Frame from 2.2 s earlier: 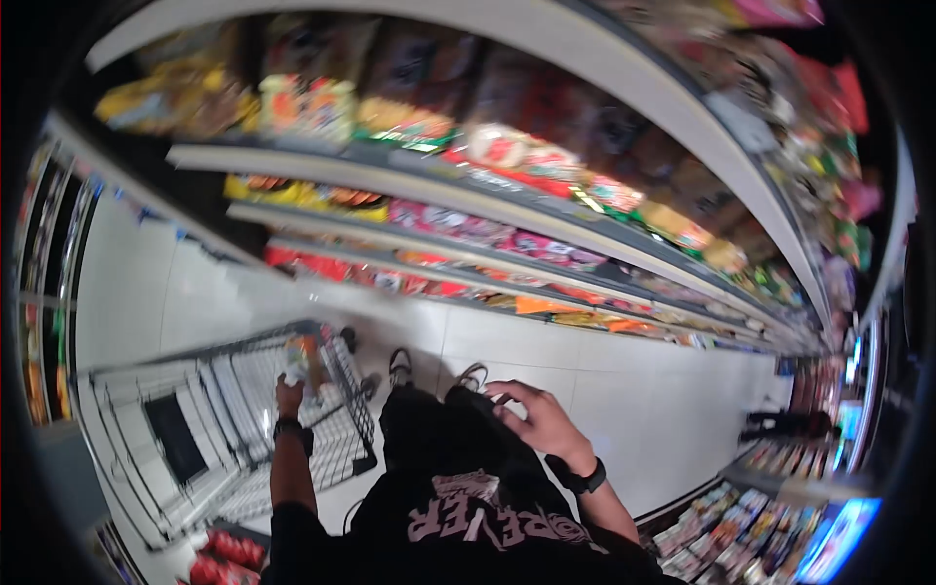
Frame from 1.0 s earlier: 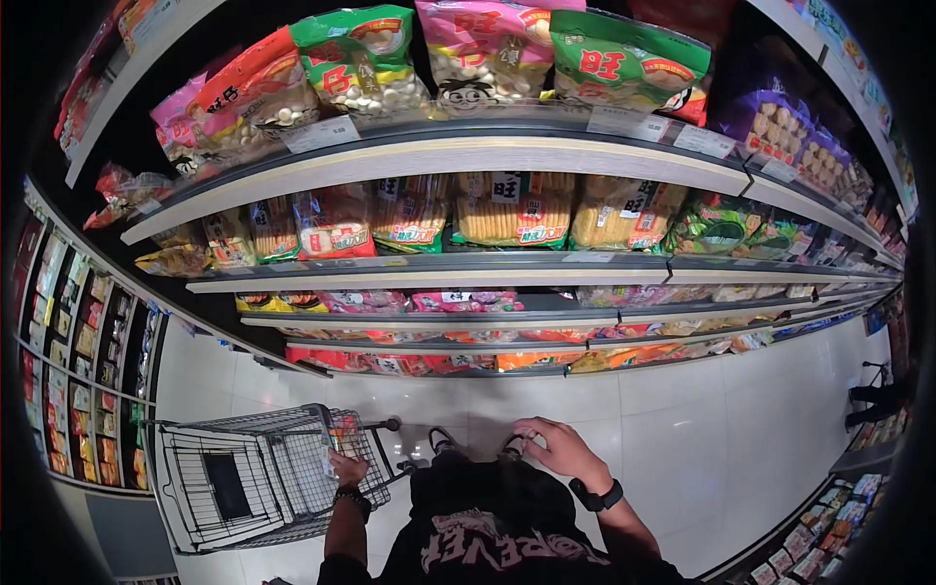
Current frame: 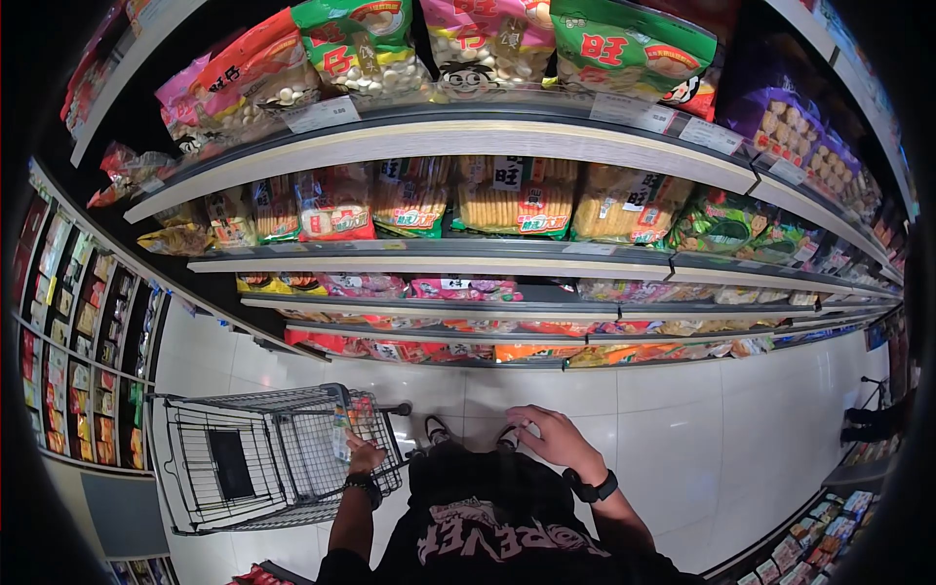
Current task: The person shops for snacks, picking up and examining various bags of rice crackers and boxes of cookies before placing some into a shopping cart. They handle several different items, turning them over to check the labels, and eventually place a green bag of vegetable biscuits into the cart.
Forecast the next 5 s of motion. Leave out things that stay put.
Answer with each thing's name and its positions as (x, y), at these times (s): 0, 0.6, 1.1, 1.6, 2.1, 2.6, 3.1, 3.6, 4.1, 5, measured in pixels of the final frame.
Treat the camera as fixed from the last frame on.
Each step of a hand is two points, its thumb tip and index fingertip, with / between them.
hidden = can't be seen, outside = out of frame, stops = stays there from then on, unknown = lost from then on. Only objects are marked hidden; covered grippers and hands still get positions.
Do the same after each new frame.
gold bag of rice crackers: (515, 196) (515, 196) (515, 196) (515, 196) (515, 196) (501, 198) (484, 193) (482, 201) (474, 345) (492, 352)
left hand: (382, 453)/(341, 430) (395, 451)/(352, 430) (401, 451)/(358, 428) (409, 324)/(411, 314) (494, 159)/(471, 159) (476, 173)/(461, 175) (462, 188)/(456, 201) (450, 180)/(441, 192) (447, 355)/(432, 327) (515, 414)/(502, 382)
right hand: (521, 434)/(512, 414) (521, 435)/(514, 414) (523, 433)/(516, 413) (526, 430)/(518, 410) (570, 434)/(568, 415) (581, 432)/(581, 414) (569, 428)/(565, 409) (560, 427)/(554, 409) (541, 392)/(543, 363) (517, 441)/(522, 400)

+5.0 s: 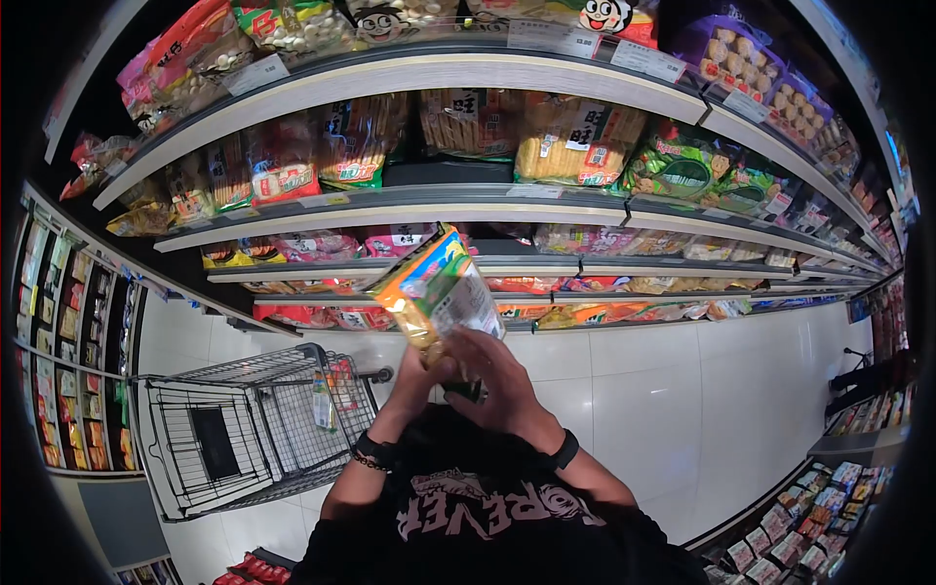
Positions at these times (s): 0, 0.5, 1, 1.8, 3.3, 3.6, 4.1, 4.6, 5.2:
gold bag of rice crackers: (442, 304) (430, 333) (407, 335) (263, 422) (340, 423) stops
green bag of mini ball biscuits: (524, 12) (524, 12) (524, 12) (524, 12) (524, 12) outside outside (570, 289) (506, 254)
left hand: (455, 360)/(444, 329) (393, 367)/(404, 337) (372, 367)/(380, 342) (255, 428)/(242, 419) outside outside outside (604, 226)/(620, 220) (475, 214)/(488, 168)
right hand: (458, 389)/(458, 342) (474, 352)/(492, 299) (436, 348)/(457, 298) (350, 360)/(336, 341) (589, 350)/(588, 328) (611, 353)/(612, 333) (609, 348)/(608, 328) (611, 318)/(580, 301) (523, 303)/(517, 277)

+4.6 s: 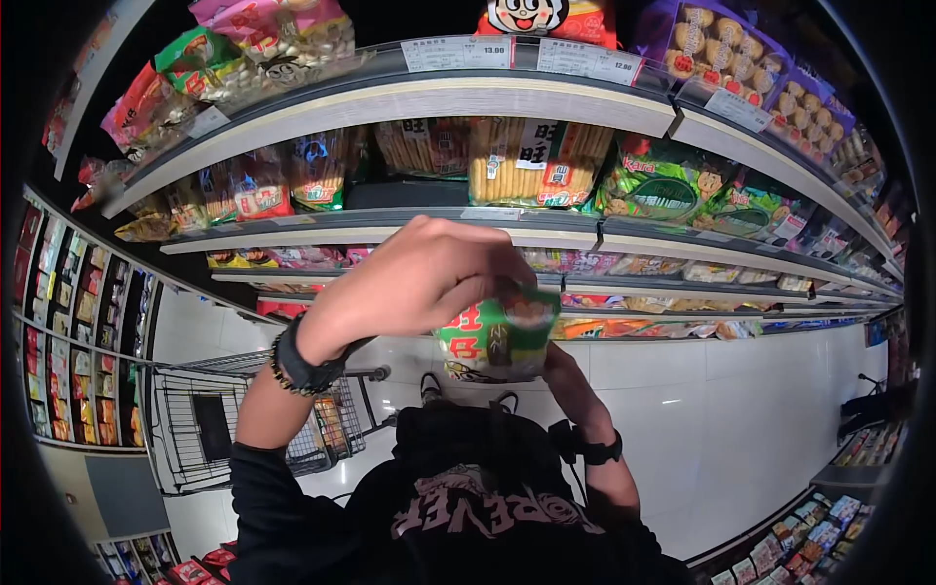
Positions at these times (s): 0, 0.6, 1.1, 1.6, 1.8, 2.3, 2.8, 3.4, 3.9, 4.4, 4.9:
metal shopping cart: (241, 417) (241, 417) (241, 417) (241, 417) (241, 417) (241, 417) (241, 417) (241, 417) (239, 416) (255, 378) (272, 397)
green bag of mini ball biscuits: (494, 331) (456, 290) (437, 269) (361, 287) (359, 289) (346, 296) (256, 363) (283, 383) (396, 375) stops
left hand: (486, 283)/(512, 275) (381, 256)/(386, 211) (372, 325)/(355, 272) (316, 319)/(345, 295) (310, 323)/(340, 299) (283, 320)/(312, 294) (265, 380)/(266, 370) (291, 394)/(299, 394) (326, 397)/(327, 397) (326, 388)/(326, 391) (361, 399)/(321, 390)
right hand: (536, 366)/(512, 341) (447, 340)/(448, 311) (400, 319)/(412, 281) (342, 330)/(354, 267) (323, 330)/(344, 265) (301, 329)/(313, 273) (299, 361)/(292, 337) (323, 364)/(317, 345) (351, 365)/(349, 348) (428, 355)/(427, 333) (555, 366)/(553, 342)

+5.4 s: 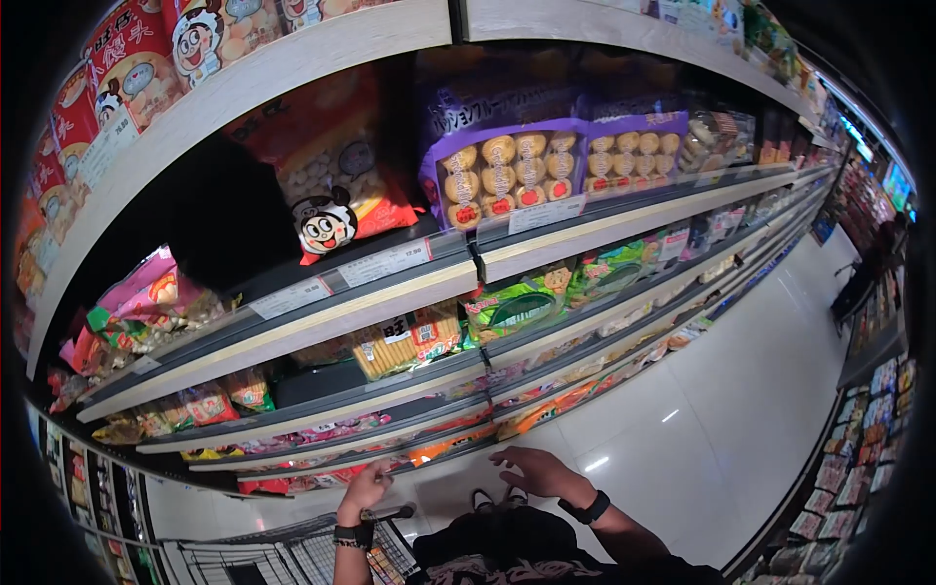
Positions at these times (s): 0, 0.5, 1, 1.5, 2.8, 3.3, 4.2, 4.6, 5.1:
purple bag of sandwich cookies: (502, 151) (502, 151) (501, 148) (493, 151) (544, 354) (482, 423) (465, 442) (445, 444) (441, 438)
left hand: (391, 481)/(392, 467) (435, 290)/(420, 200) (457, 94)/(431, 117) (449, 92)/(440, 100) (427, 300)/(436, 277) (427, 398)/(427, 392) (412, 457)/(385, 427) (423, 477)/(385, 442) (416, 470)/(381, 435)
right hand: (503, 476)/(495, 457) (523, 482)/(517, 463) (573, 449)/(566, 430) (575, 441)/(566, 425) (568, 416)/(556, 401) (529, 454)/(518, 402) (491, 463)/(501, 427) (464, 472)/(482, 431) (459, 466)/(478, 427)

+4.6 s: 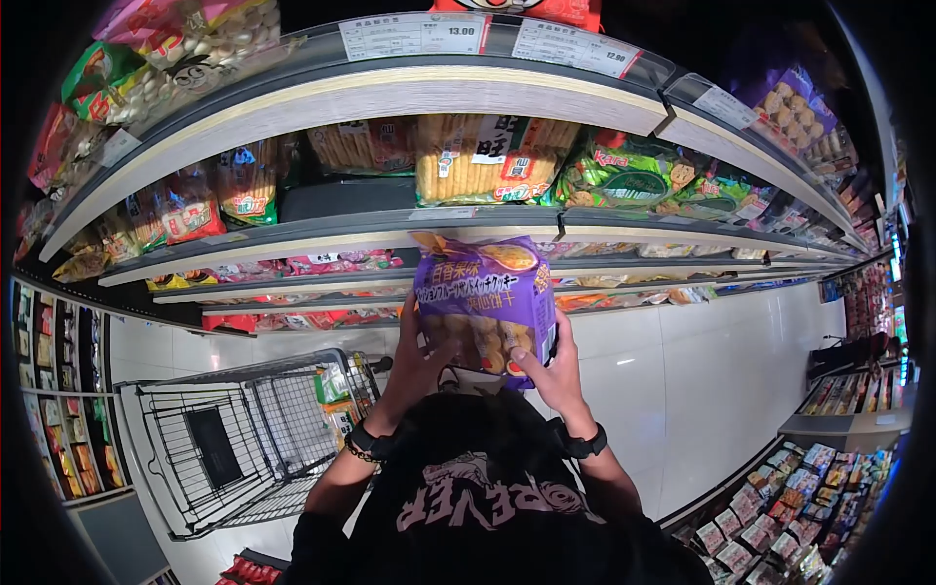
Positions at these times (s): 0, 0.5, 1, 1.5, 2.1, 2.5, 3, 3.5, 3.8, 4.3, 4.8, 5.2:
purple bag of sandwich cookies: (484, 310) (483, 303) (485, 301) (484, 303) (484, 305) (483, 305) (482, 306) (478, 307) (464, 325) (417, 349) (326, 386) (289, 465)
left hand: (456, 345)/(417, 291) (451, 335)/(414, 281) (453, 334)/(417, 279) (452, 339)/(418, 283) (448, 342)/(417, 285) (452, 343)/(417, 286) (451, 344)/(416, 289) (449, 342)/(417, 289) (410, 318)/(426, 302) (380, 347)/(419, 341) (298, 414)/(319, 397) (278, 488)/(290, 472)
right hand: (514, 351)/(544, 307) (511, 342)/(541, 300) (515, 341)/(544, 301) (515, 346)/(544, 305) (514, 348)/(544, 307) (514, 350)/(543, 308) (513, 353)/(541, 310) (504, 364)/(539, 306) (492, 405)/(506, 320) (479, 444)/(444, 389) (470, 413)/(445, 382) (451, 407)/(428, 384)

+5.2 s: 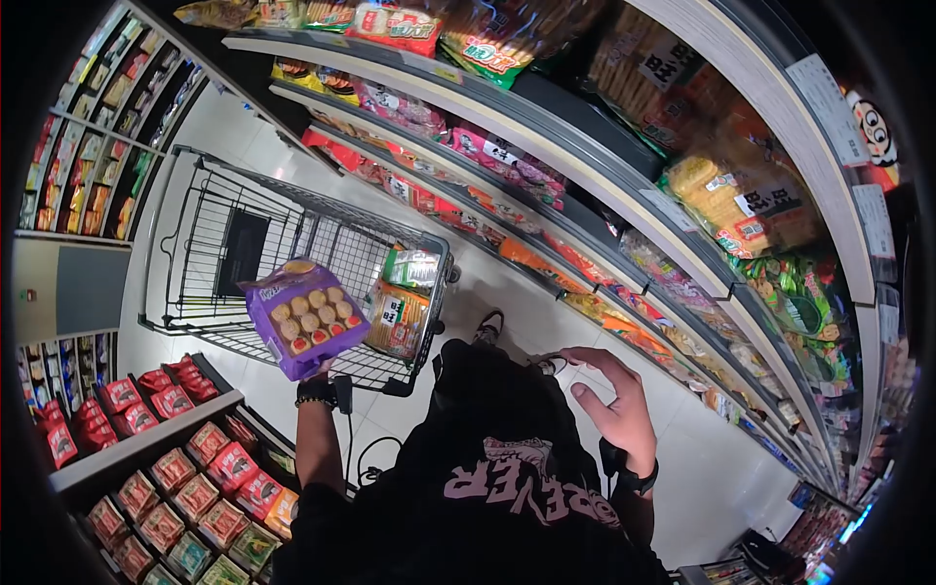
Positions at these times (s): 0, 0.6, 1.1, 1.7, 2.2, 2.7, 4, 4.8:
metal shopping cart: (292, 266) (292, 266) (292, 266) (292, 266) (330, 285) (364, 312) (630, 431) (630, 431)
purple bag of sandwich cookies: (306, 314) (297, 318) (346, 296) stops
left hand: (287, 335)/(308, 325) (282, 325)/(302, 311) (328, 315)/(345, 314) (353, 288)/(360, 287) (448, 317)/(437, 293) (456, 329)/(425, 297) (659, 334)/(656, 321) (821, 293)/(810, 267)
right hand: (582, 391)/(576, 356) (582, 387)/(577, 356) (584, 392)/(581, 360) (594, 399)/(591, 369) (625, 414)/(634, 387) (698, 455)/(707, 433) (713, 448)/(719, 428) (719, 461)/(727, 441)

